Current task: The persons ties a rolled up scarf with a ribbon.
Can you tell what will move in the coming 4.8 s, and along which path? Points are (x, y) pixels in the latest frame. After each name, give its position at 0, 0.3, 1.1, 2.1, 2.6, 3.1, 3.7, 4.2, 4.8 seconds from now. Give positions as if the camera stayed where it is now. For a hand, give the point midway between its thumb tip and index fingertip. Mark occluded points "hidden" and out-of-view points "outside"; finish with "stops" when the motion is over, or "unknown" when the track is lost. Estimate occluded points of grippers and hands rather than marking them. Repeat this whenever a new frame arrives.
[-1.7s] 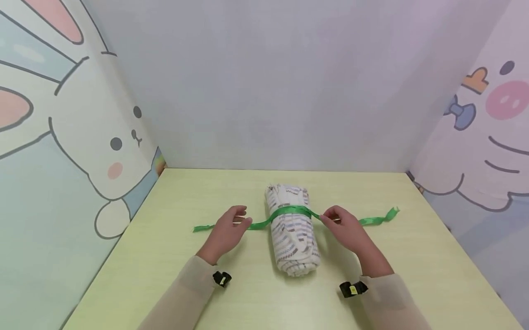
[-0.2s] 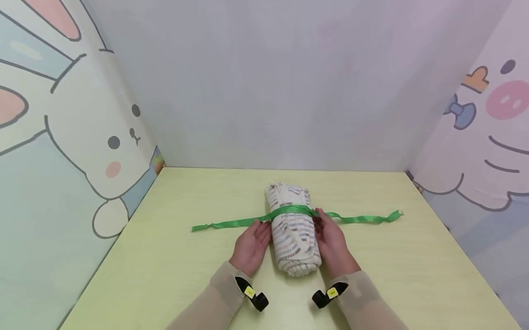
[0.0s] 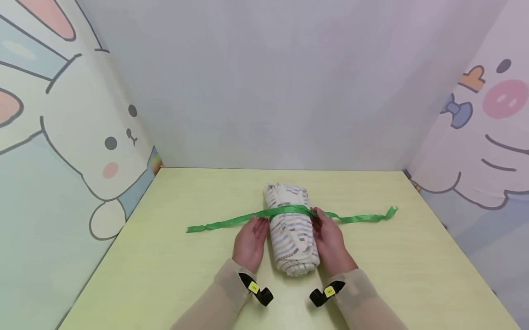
left hand: (256, 218) (257, 211) (260, 207) (253, 206) (254, 204) (260, 202) (269, 192) (282, 191) (286, 185)
right hand: (318, 209) (319, 208) (316, 208) (328, 198) (327, 197) (318, 194) (308, 191) (296, 193) (285, 191)

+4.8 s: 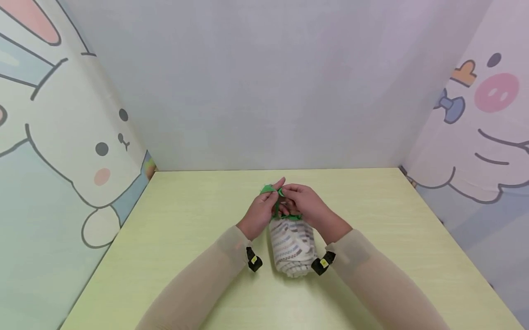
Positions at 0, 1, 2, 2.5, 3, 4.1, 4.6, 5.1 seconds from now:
left hand: (282, 186) (280, 192) (281, 197) (281, 191) (279, 185) (281, 187) stops
right hand: (281, 192) (286, 193) (278, 198) (286, 204) (290, 197) stops

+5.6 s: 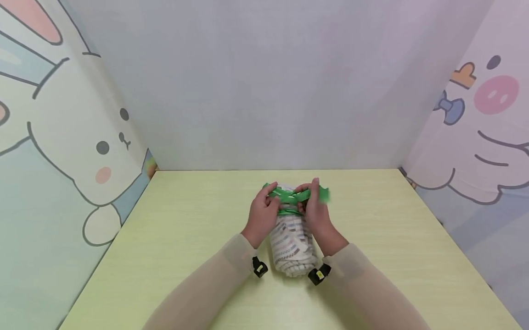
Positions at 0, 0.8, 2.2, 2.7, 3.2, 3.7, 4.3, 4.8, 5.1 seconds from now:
green ribbon: (288, 200) (287, 207) stops
left hand: (278, 189) (263, 201) (217, 209) (224, 222) (243, 211) (265, 208) (270, 212) (259, 215) (244, 212)
right hand: (306, 186) (321, 197) (352, 197) (332, 218) (317, 209) (305, 210) (301, 208) (313, 201) (323, 197)

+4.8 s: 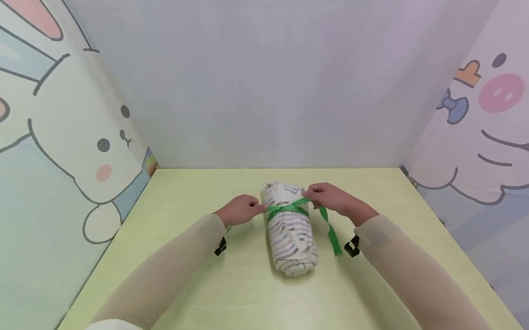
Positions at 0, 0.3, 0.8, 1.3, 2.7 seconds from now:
left hand: (259, 214) (243, 211) (222, 204) (203, 212) unknown
right hand: (313, 201) (323, 197) (337, 193) (349, 199) unknown

